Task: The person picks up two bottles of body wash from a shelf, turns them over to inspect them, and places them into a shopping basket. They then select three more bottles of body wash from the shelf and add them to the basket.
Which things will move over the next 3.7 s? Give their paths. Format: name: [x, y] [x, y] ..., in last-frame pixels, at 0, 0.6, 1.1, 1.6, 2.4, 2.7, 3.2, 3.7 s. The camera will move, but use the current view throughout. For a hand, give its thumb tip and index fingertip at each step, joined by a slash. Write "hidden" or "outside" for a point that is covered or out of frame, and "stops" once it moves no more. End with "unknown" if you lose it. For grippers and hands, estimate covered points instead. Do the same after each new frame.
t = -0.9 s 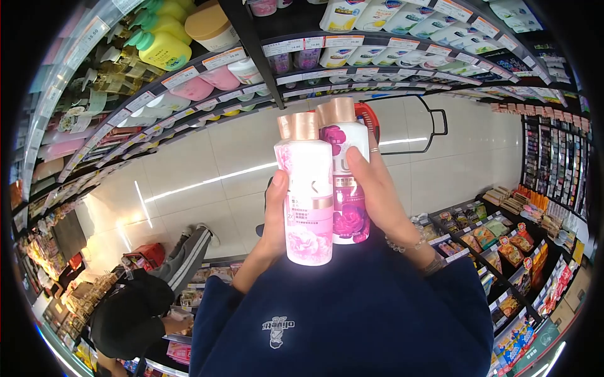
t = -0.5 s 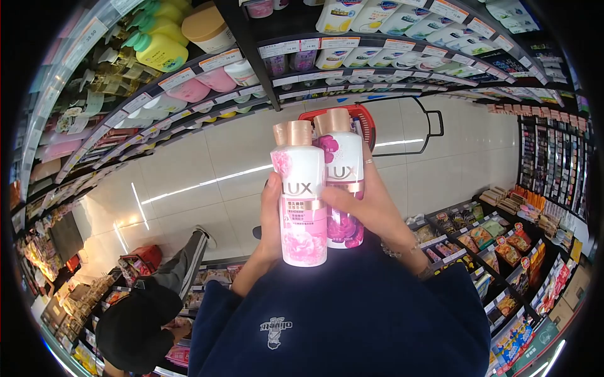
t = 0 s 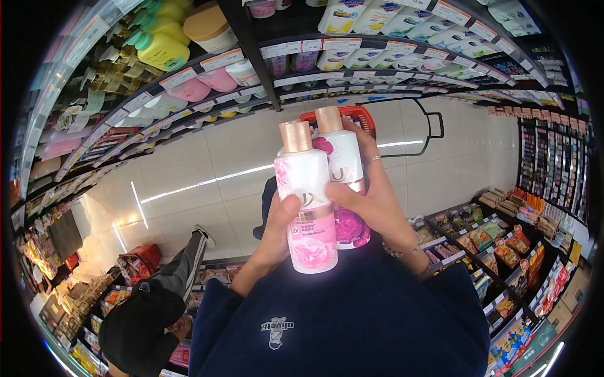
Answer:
bunch of pink and purple LUX body wash bottles: [324, 191] [327, 183] [329, 179] [348, 172] [363, 167] [353, 149] [347, 136] [350, 129]
left hand: [285, 192]/[317, 172] [294, 181]/[319, 160] [289, 176]/[319, 159] [309, 160]/[329, 154] [349, 161]/[354, 165] [346, 146]/[347, 150] [346, 133]/[340, 135] [334, 160]/[330, 152]
right hand: [328, 191]/[347, 123] [354, 168]/[356, 128] [370, 151]/[355, 129] [357, 165]/[357, 134] [361, 158]/[357, 158] [354, 143]/[351, 144] [349, 133]/[351, 134] [364, 147]/[364, 145]

